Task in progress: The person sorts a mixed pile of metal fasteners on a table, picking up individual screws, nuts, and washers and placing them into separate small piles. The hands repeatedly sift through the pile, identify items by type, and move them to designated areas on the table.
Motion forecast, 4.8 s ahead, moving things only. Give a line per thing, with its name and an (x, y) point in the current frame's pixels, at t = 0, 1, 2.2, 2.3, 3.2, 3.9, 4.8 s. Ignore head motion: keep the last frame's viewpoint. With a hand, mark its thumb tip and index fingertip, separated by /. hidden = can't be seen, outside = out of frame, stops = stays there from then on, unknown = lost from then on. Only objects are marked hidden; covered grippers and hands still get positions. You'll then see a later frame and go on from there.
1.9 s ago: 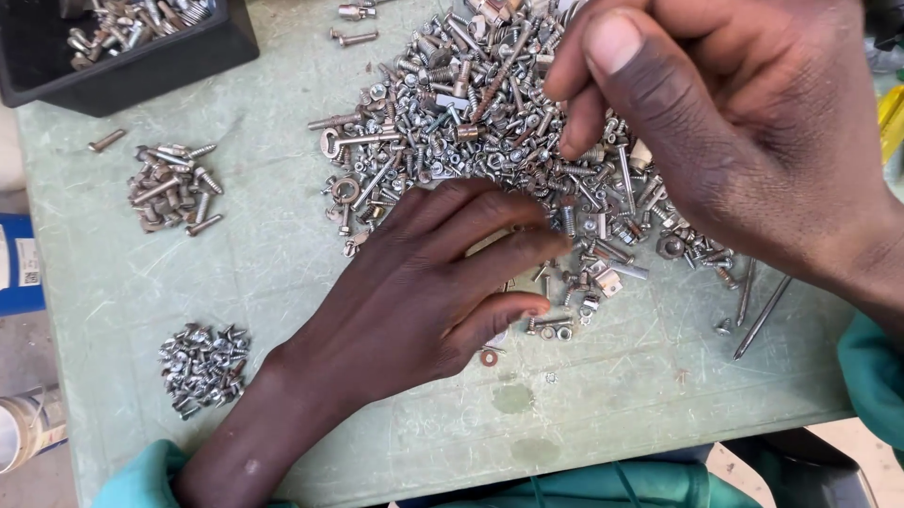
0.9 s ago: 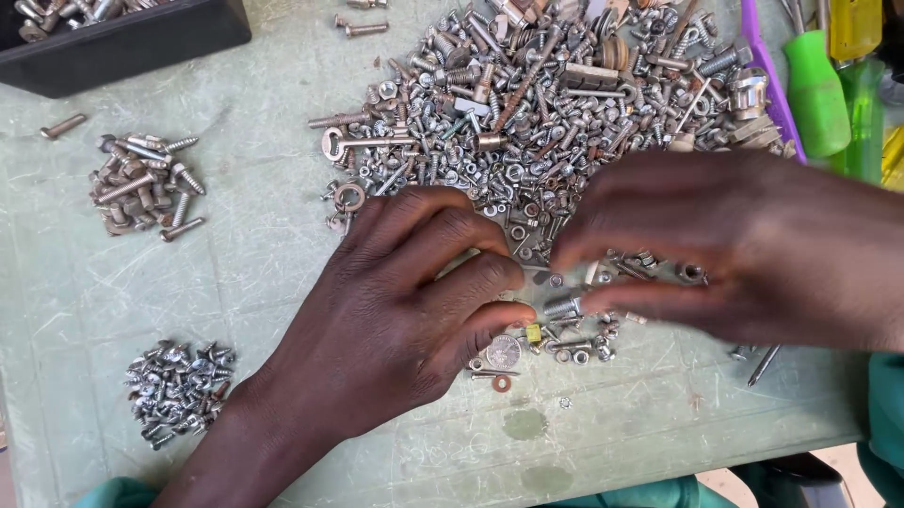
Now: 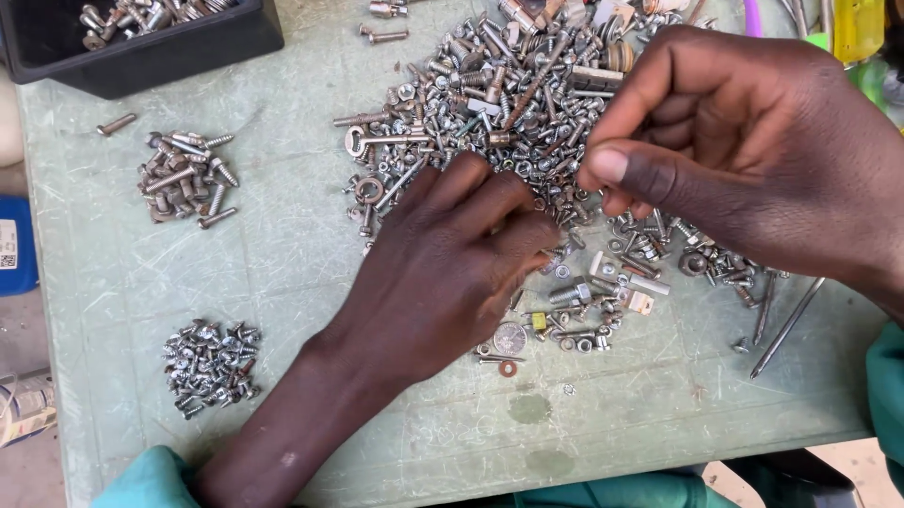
left hand: (534, 252)/(536, 247) (446, 259)/(481, 260) (445, 249)/(459, 247) (456, 254)/(460, 252) (538, 234)/(520, 191) (443, 252)/(446, 245) (476, 243)/(465, 233)
right hand: (590, 167)/(608, 153) (584, 204)/(582, 198) (601, 162)/(580, 195) (598, 167)/(577, 202) (631, 117)/(532, 205) (615, 140)/(587, 194) (595, 185)/(556, 230)

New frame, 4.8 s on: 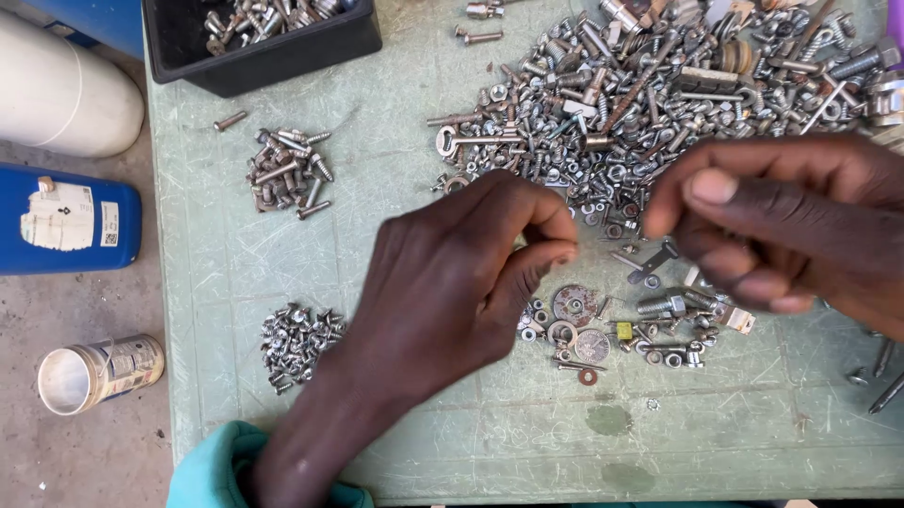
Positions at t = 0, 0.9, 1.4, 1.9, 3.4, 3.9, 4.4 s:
first handful of small silver screws: hidden hidden (693, 247) (789, 168) (230, 245) (232, 397) hidden
left hand: (569, 253)/(559, 242) (546, 242)/(540, 243) (587, 221)/(633, 198) (549, 221)/(586, 215) (150, 191)/(285, 208) (94, 453)/(254, 337) (122, 477)/(271, 345)
right hand: (699, 196)/(647, 240) (710, 174)/(666, 235) (706, 208)/(631, 250) (801, 104)/(739, 143) unknown

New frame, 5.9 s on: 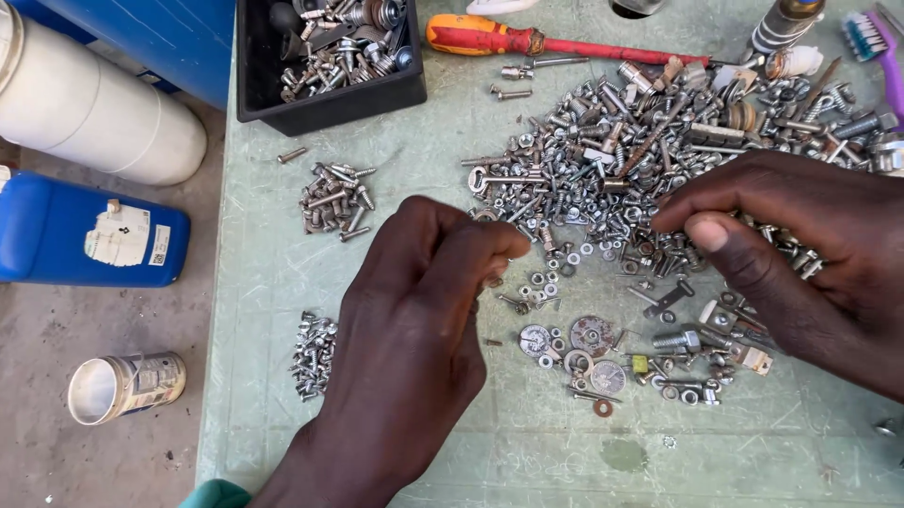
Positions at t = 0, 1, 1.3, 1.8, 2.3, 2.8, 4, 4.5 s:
left hand: (449, 293)/(521, 236) (477, 239)/(483, 243) (448, 270)/(493, 260) (535, 246)/(534, 255) (547, 211)/(547, 195) (511, 253)/(517, 258) (504, 256)/(521, 233) (505, 253)/(506, 246)
right hand: (704, 227)/(658, 222) (671, 262)/(638, 238) (656, 256)/(630, 240) (701, 247)/(664, 231) (780, 170)/(715, 224) (761, 204)/(722, 254) (748, 207)/(713, 257) (740, 214)/(704, 264)

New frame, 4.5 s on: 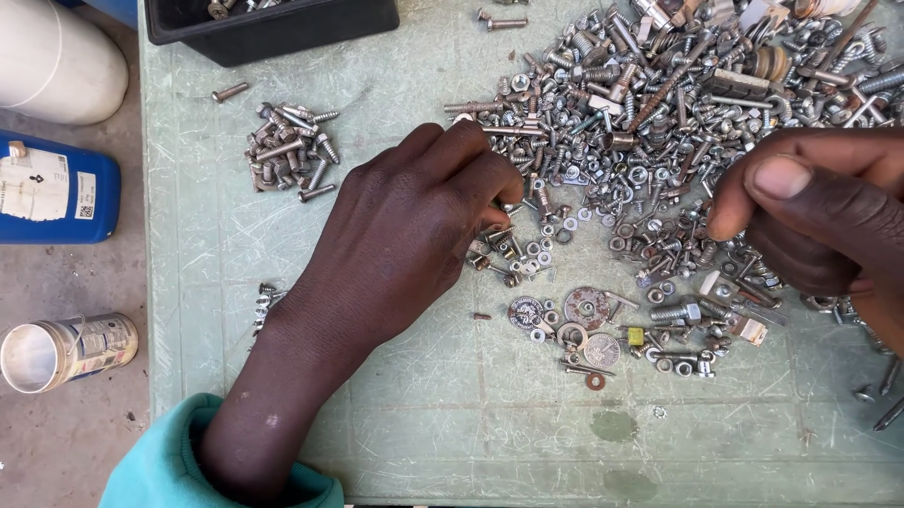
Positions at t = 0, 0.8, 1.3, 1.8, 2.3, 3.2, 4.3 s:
left hand: (496, 214)/(498, 207) (533, 226)/(501, 210) (513, 228)/(502, 226) (728, 316)/(733, 256) (516, 209)/(520, 213) (681, 365)/(676, 273) (614, 256)/(604, 252)
right hand: (767, 173)/(714, 227) (771, 172)/(717, 232) (737, 185)/(694, 234) (720, 195)/(650, 304) (783, 149)/(737, 247) (864, 113)/(789, 213) (637, 326)/(649, 287)

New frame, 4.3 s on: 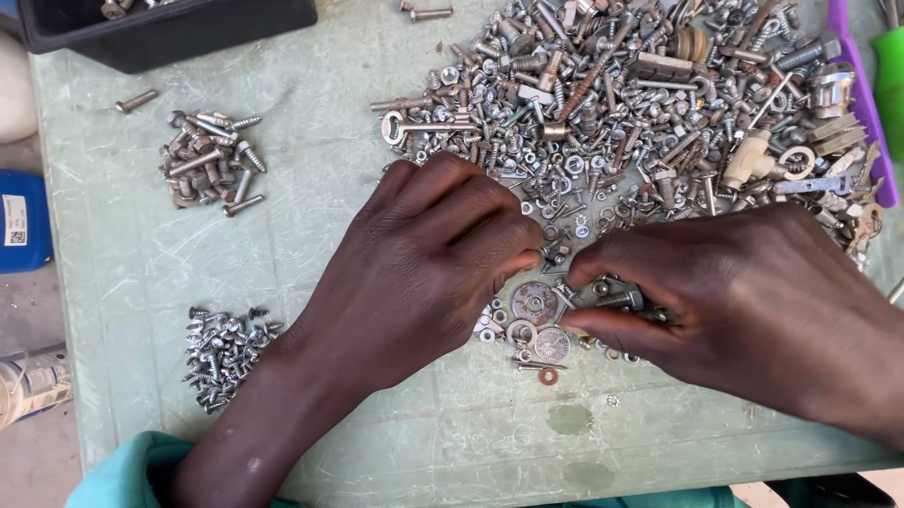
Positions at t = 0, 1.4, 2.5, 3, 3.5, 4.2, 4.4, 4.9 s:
thick silver hex bolt: (620, 299) (621, 305) hidden hidden (555, 319) stops
left hand: (541, 255)/(531, 250) (502, 285)/(575, 266) (598, 401)/(627, 325) (610, 396)/(554, 345) (645, 304)/(623, 273) (720, 285)/(709, 266) (748, 289)/(733, 239) (584, 338)/(630, 323)
right hand: (576, 321)/(586, 279) (672, 276)/(634, 281) (782, 160)/(716, 220) (653, 286)/(618, 266) (655, 284)/(657, 282) (702, 167)/(634, 283) (698, 172)/(718, 292) (726, 134)/(783, 246)

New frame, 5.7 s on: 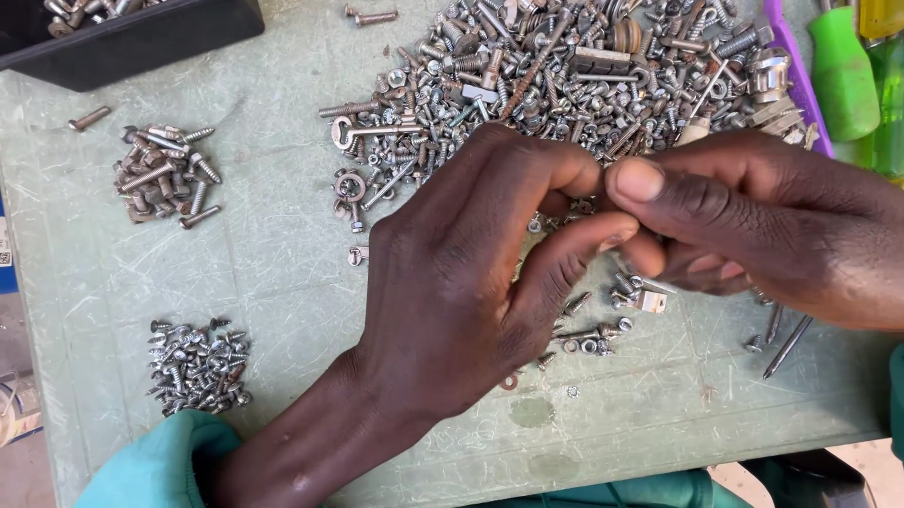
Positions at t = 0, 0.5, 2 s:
left hand: (615, 209)/(587, 191) (585, 200)/(573, 178) (516, 228)/(498, 207)
right hand: (625, 178)/(648, 283) (663, 120)/(668, 206) (668, 191)/(612, 195)

